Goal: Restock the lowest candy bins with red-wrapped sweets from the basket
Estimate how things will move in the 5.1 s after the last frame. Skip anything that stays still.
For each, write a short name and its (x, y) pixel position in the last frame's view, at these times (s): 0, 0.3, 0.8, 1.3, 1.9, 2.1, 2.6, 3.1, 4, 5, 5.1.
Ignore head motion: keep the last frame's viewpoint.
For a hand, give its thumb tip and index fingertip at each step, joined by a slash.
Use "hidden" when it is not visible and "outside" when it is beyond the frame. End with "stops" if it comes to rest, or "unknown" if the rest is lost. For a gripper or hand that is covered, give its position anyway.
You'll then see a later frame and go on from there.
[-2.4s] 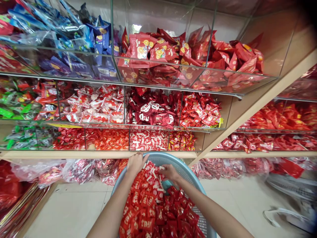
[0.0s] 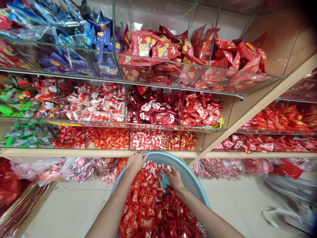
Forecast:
handful of red-and-white wrapped sweets: hidden hidden hidden hidden hidden hidden hidden hidden (156, 136) (157, 143) (154, 150)
right hand: (165, 168)/(166, 170) (161, 167)/(162, 169) (163, 170)/(163, 171) (160, 176)/(162, 177) (156, 174)/(159, 177) (160, 172)/(162, 175) (150, 141)/(154, 133) (148, 139)/(153, 134) (153, 137)/(151, 132) (153, 141)/(153, 139) (151, 149)/(150, 147)

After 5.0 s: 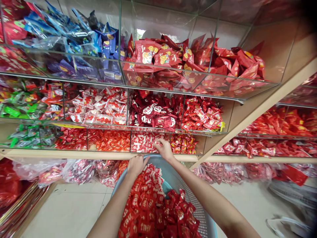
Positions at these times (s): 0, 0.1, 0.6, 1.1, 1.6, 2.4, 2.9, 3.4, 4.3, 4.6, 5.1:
handful of red-and-white wrapped sweets: (158, 145) (155, 153) (151, 166) (151, 165) hidden hidden hidden hidden hidden hidden hidden
handful of red-and-white wrapped sweets: hidden hidden hidden hidden hidden hidden hidden hidden (156, 140) (155, 145) (153, 164)
right hand: (154, 144)/(154, 142) (152, 152)/(151, 150) (149, 166)/(148, 167) (150, 161)/(149, 164) (152, 151)/(153, 143) (152, 147)/(152, 144) (151, 146)/(151, 144) (151, 146)/(150, 144) (150, 146)/(151, 145) (151, 148)/(151, 146) (150, 167)/(153, 166)

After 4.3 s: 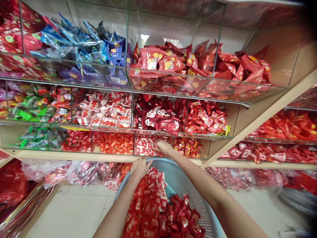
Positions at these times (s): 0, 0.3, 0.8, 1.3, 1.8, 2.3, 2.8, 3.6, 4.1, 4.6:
handful of red-and-white wrapped sweets: (159, 143) (158, 149) (156, 167) (154, 166) (157, 173) hidden hidden hidden hidden hidden
right hand: (153, 149)/(154, 148) (154, 151)/(154, 149) (154, 170)/(156, 170) (152, 169)/(153, 166) (154, 173)/(156, 176) (153, 177)/(154, 172) (152, 173)/(153, 169) (162, 196)/(163, 198) (161, 180)/(162, 180) (160, 156)/(154, 147)

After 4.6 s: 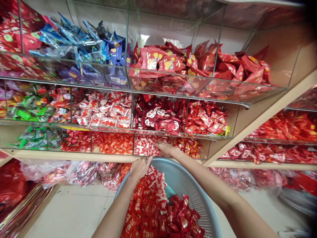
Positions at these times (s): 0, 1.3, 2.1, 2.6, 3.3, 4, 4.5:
light blue plastic basket: (166, 204) (166, 205) (166, 205) (166, 209) stops
handful of red-and-white wrapped sweets: hidden (153, 143) (155, 144) (162, 153) (164, 191) (164, 185) (170, 185)
right hand: (160, 156)/(154, 147) (154, 148)/(150, 146) (155, 146)/(153, 143) (162, 151)/(160, 150) (162, 199)/(159, 192) (163, 187)/(160, 188) (168, 186)/(166, 185)

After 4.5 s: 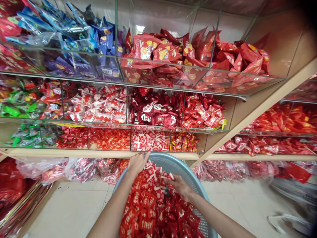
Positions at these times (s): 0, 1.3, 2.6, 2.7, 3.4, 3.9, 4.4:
right hand: (165, 179)/(164, 179) (161, 175)/(162, 173) (160, 168)/(163, 168) (162, 168)/(165, 169) (165, 166)/(166, 166) (161, 166)/(163, 169) (165, 165)/(167, 171)

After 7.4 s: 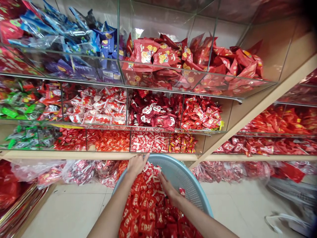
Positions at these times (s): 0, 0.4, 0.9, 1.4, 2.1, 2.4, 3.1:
right hand: (161, 172)/(160, 171) (162, 174)/(163, 171) (156, 141)/(158, 137) (155, 143)/(156, 138) (156, 145)/(157, 137) (155, 146)/(157, 138) (158, 143)/(156, 138)

